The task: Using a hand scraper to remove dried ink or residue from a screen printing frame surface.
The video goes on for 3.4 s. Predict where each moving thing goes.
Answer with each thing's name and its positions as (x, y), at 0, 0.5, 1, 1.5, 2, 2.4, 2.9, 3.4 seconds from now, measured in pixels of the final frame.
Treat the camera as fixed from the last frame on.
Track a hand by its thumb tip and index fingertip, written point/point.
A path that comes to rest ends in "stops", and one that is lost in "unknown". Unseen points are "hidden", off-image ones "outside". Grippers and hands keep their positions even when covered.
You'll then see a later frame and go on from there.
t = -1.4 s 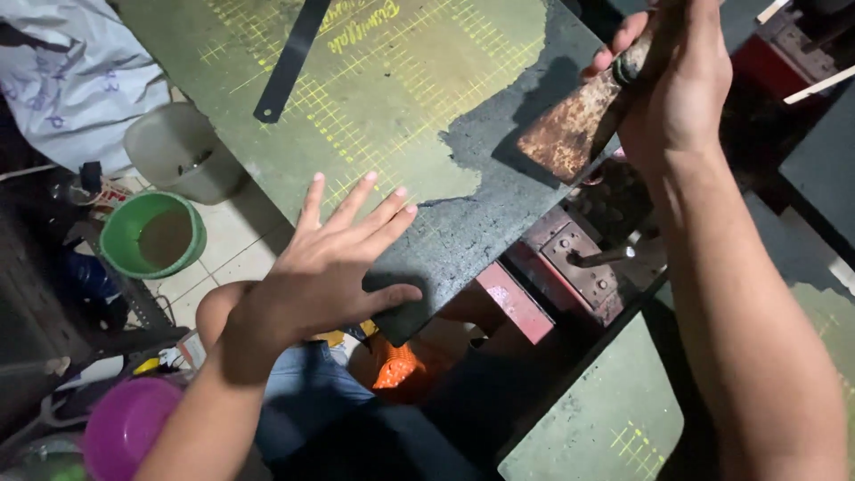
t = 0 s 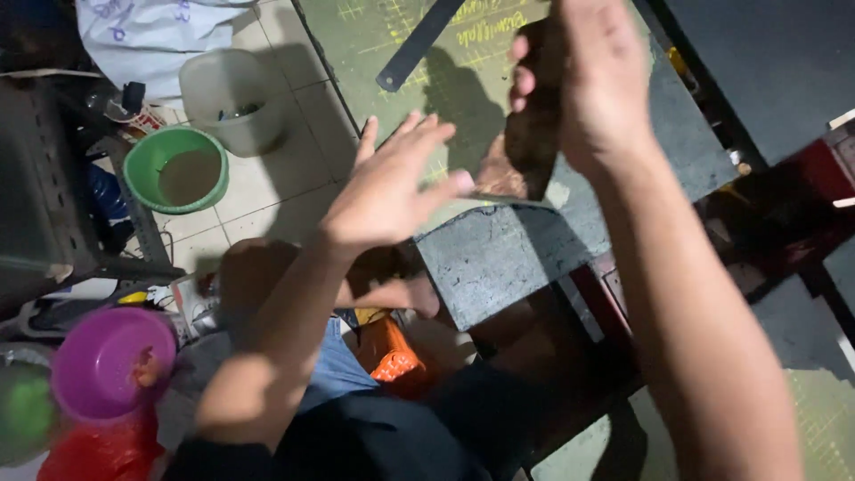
rusty hand scraper with wooden handle: (532, 114) (466, 115) (480, 131) (619, 119) (640, 99) (639, 95) (592, 96) (515, 118)
left hand: (470, 183)/(456, 124) (468, 176)/(430, 191) (464, 181)/(424, 200) (465, 252)/(468, 195) (478, 261)/(477, 184) (478, 259)/(484, 206) (506, 265)/(496, 200) (500, 168)/(455, 177)
right hand: outside/(538, 13) (434, 34)/(463, 82) (456, 52)/(477, 103) (682, 9)/(655, 53) (660, 55)/(636, 94) (659, 57)/(629, 95) outside/(598, 44) (522, 3)/(523, 65)

